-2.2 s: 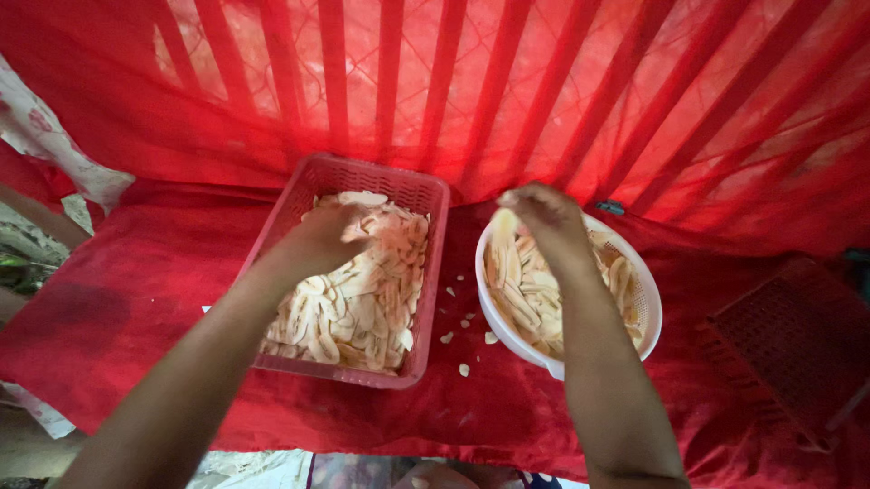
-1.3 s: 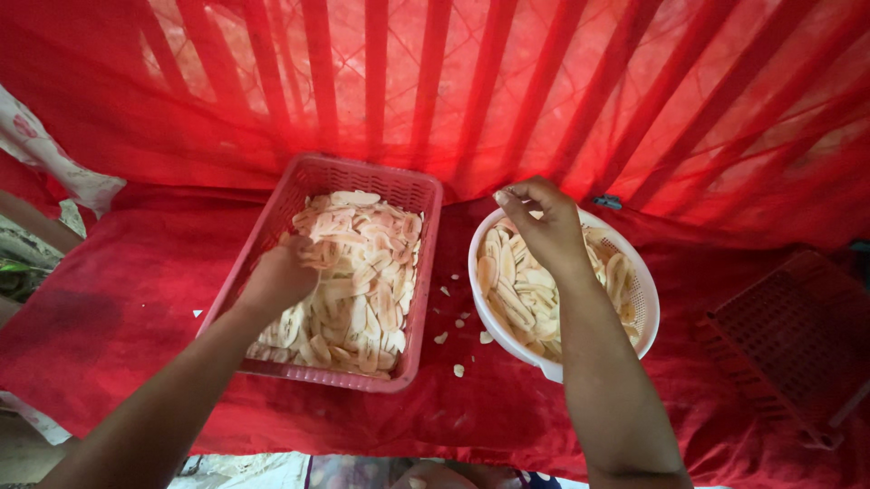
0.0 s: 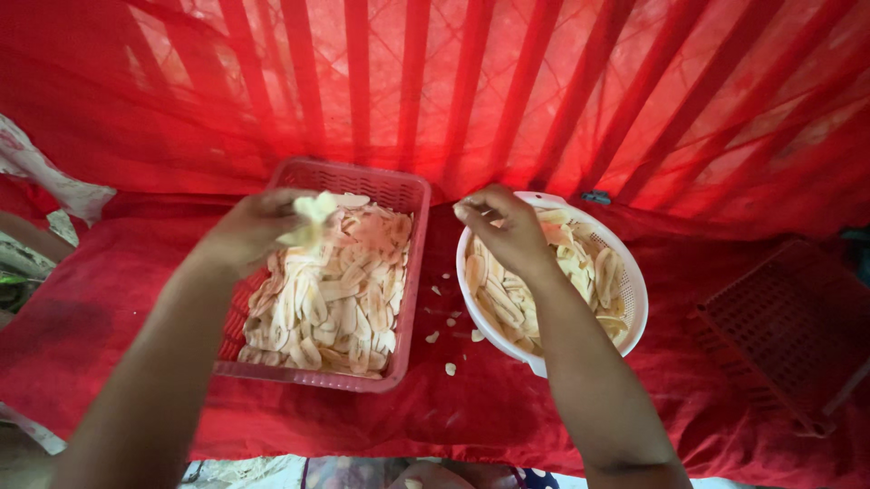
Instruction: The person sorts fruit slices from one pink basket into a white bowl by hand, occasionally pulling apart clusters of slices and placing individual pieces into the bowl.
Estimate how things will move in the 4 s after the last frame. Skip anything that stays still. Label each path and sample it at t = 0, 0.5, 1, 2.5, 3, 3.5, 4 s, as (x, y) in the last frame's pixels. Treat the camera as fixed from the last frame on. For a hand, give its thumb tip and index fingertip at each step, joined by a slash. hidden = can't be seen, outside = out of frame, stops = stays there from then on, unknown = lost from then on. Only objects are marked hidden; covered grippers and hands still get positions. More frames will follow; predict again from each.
bunch of banana slices: (311, 217) (444, 217) (434, 214) (439, 220) (437, 223) (428, 214) (419, 226)
left hand: (310, 214)/(324, 197) (440, 207)/(448, 196) (429, 203)/(434, 191) (429, 212)/(438, 195) (433, 207)/(439, 199) (408, 211)/(418, 168) (420, 224)/(428, 167)
right hand: (461, 211)/(463, 205) (477, 197)/(473, 189) (481, 205)/(483, 199) (476, 205)/(474, 199) (455, 219)/(458, 202) (505, 194)/(507, 182) (427, 243)/(423, 216)

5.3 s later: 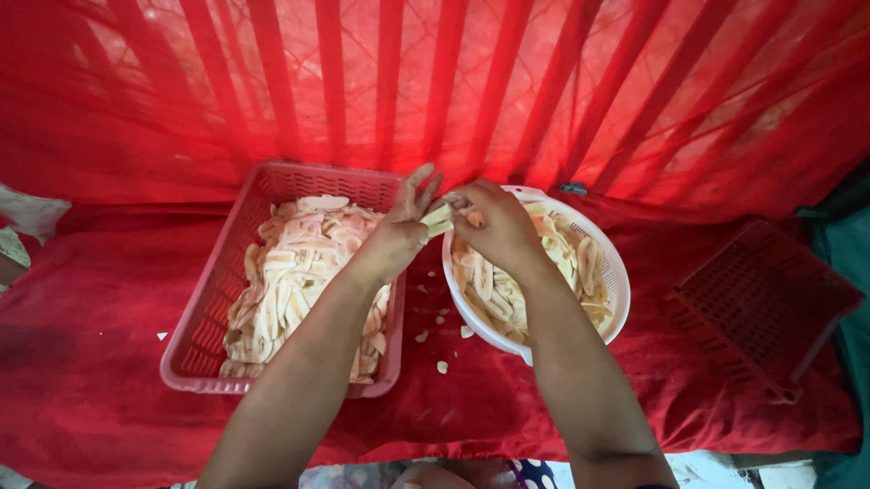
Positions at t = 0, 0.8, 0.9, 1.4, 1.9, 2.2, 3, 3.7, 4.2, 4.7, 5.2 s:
left hand: (426, 238)/(430, 166) (429, 233)/(428, 154) (433, 225)/(431, 142) (300, 292)/(283, 279) (264, 317)/(266, 295) (268, 310)/(269, 298) (461, 215)/(463, 197) (469, 222)/(464, 199) (401, 240)/(422, 220) (306, 251)/(290, 225) (347, 239)/(306, 218)
right hand: (453, 219)/(449, 193) (466, 215)/(458, 199) (469, 214)/(463, 201) (521, 176)/(521, 171) (509, 188)/(509, 179) (509, 189)/(507, 180) (474, 200)/(470, 186) (494, 188)/(491, 184) (522, 186)/(532, 188) (516, 190)/(519, 185) (513, 191)/(516, 188)

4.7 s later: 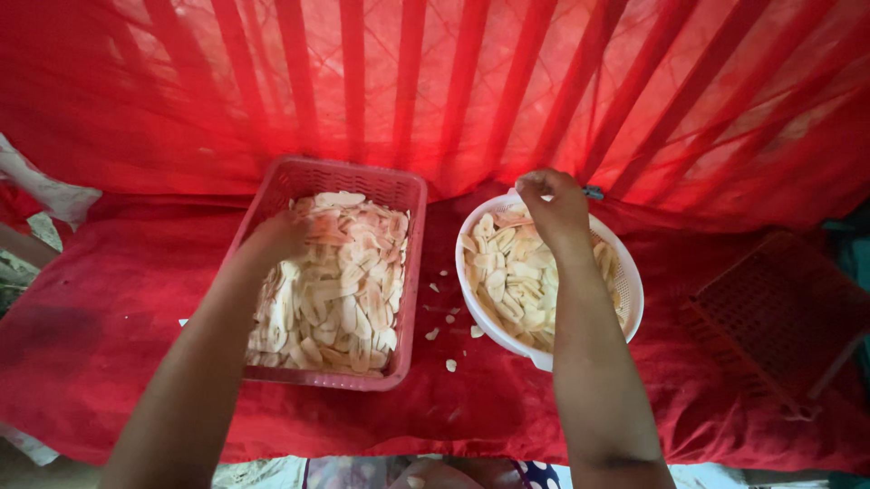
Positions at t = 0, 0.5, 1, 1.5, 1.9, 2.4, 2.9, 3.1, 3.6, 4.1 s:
bunch of banana slices: hidden hidden hidden hidden hidden (333, 222) (406, 211) (405, 220) (412, 214) (426, 237)
left hand: (312, 240)/(297, 215) (352, 230)/(313, 208) (340, 229)/(342, 211) (345, 238)/(342, 229) (323, 232)/(322, 226) (320, 236)/(330, 212) (396, 226)/(403, 200) (402, 228)/(415, 198) (399, 205)/(423, 189) (418, 223)/(439, 213)
right hand: (520, 185)/(523, 180) (517, 186)/(520, 183) (510, 188)/(515, 186) (508, 190)/(512, 186) (510, 188)/(512, 186) (509, 190)/(513, 186) (435, 232)/(432, 193) (459, 211)/(453, 198) (518, 181)/(511, 177) (444, 222)/(453, 199)

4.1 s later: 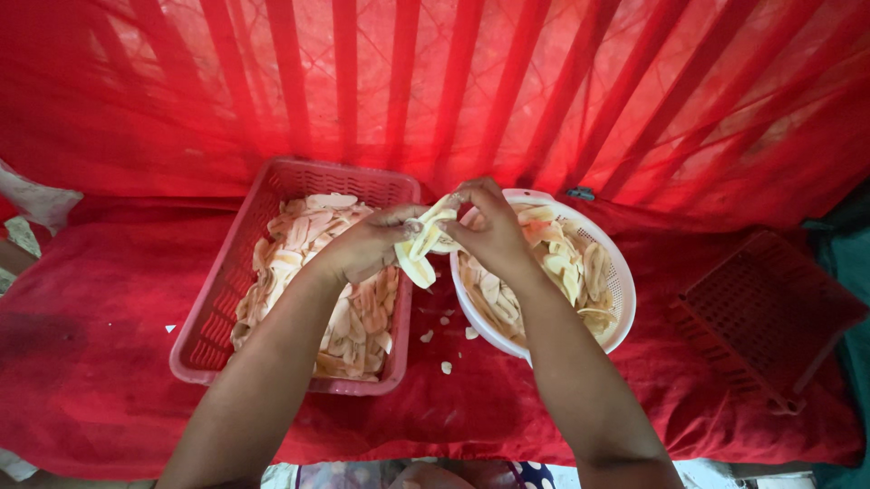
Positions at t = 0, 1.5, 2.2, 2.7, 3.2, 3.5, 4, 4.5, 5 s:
bunch of banana slices: (424, 240) (404, 193) (426, 200) (435, 211) (437, 219) (427, 229) (436, 225) (445, 229) (432, 226)
left hand: (416, 227)/(437, 217) (391, 197)/(396, 176) (413, 222)/(423, 189) (423, 241)/(436, 198) (427, 240)/(446, 211) (425, 234)/(442, 211) (424, 228)/(442, 212) (430, 230)/(439, 211) (425, 232)/(430, 194)
right hand: (442, 226)/(451, 203) (433, 228)/(435, 214) (489, 194)/(492, 178) (474, 203)/(474, 194) (455, 214)/(461, 193) (439, 228)/(440, 212) (452, 215)/(459, 205) (467, 213)/(467, 199) (567, 172)/(560, 164)

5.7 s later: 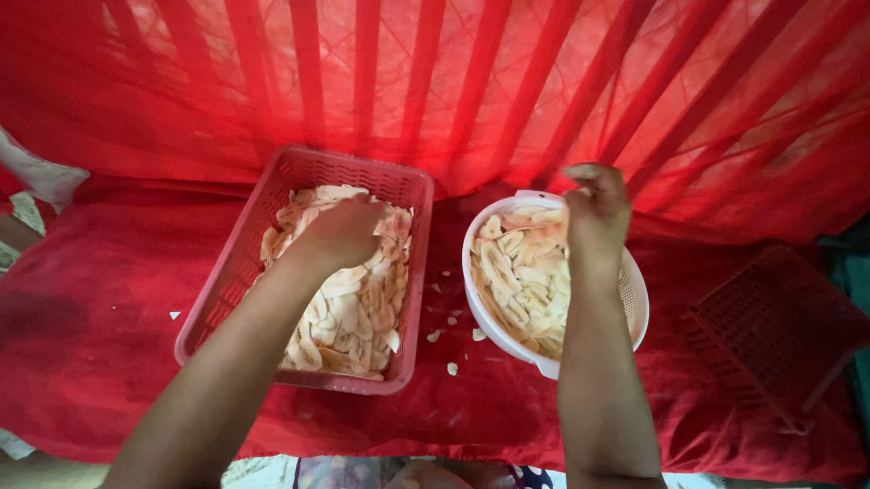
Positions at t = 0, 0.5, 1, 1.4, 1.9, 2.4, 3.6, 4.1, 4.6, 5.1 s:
large bunch of banana slices: hidden hidden hidden (395, 215) (364, 189) (403, 200) (435, 232) (421, 209) (430, 218) (430, 217)
left hand: (380, 241)/(380, 218) (386, 237)/(354, 216) (389, 221)/(378, 219) (399, 226)/(389, 223) (372, 194)/(369, 179) (407, 199)/(419, 171) (430, 227)/(444, 215) (411, 203)/(431, 192) (423, 225)/(437, 196) (422, 223)/(434, 189)
right hand: (570, 196)/(574, 171) (586, 186)/(594, 172) (567, 182)/(572, 172) (554, 180)/(557, 174) (519, 191)/(517, 184) (439, 231)/(431, 213) (476, 198)/(474, 185) (520, 190)/(525, 184) (453, 234)/(451, 211) (470, 225)/(475, 202)

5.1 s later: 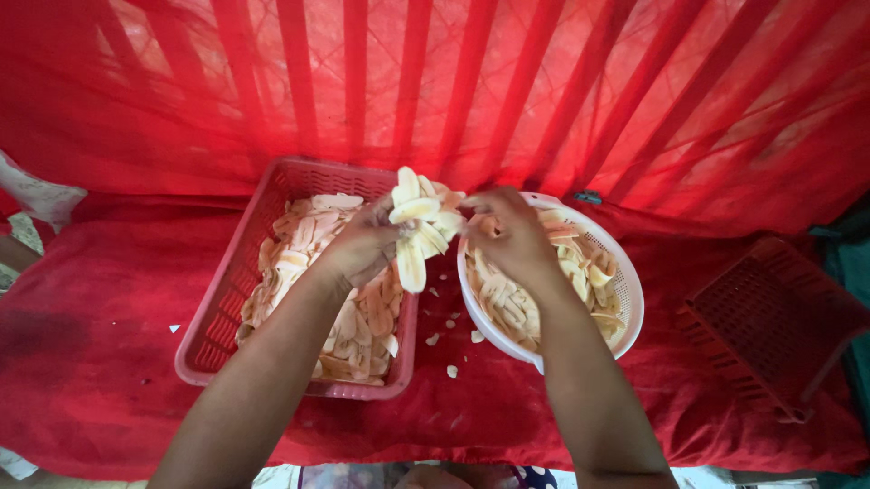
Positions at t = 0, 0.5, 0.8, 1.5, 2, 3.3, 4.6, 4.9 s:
large bunch of banana slices: (423, 221) (417, 207) (427, 217) (417, 205) (427, 209) (388, 175) (420, 203) (435, 216)
left hand: (415, 228)/(427, 194) (403, 217)/(422, 178) (417, 237)/(435, 188) (408, 226)/(419, 171) (416, 218)/(423, 184) (383, 193)/(386, 153) (395, 190)/(426, 173) (412, 209)/(427, 199)
right hand: (463, 229)/(467, 206) (502, 203)/(510, 214) (447, 241)/(449, 222) (516, 216)/(513, 192) (463, 215)/(467, 209) (523, 217)/(513, 201) (526, 192)/(531, 183) (493, 203)/(497, 188)

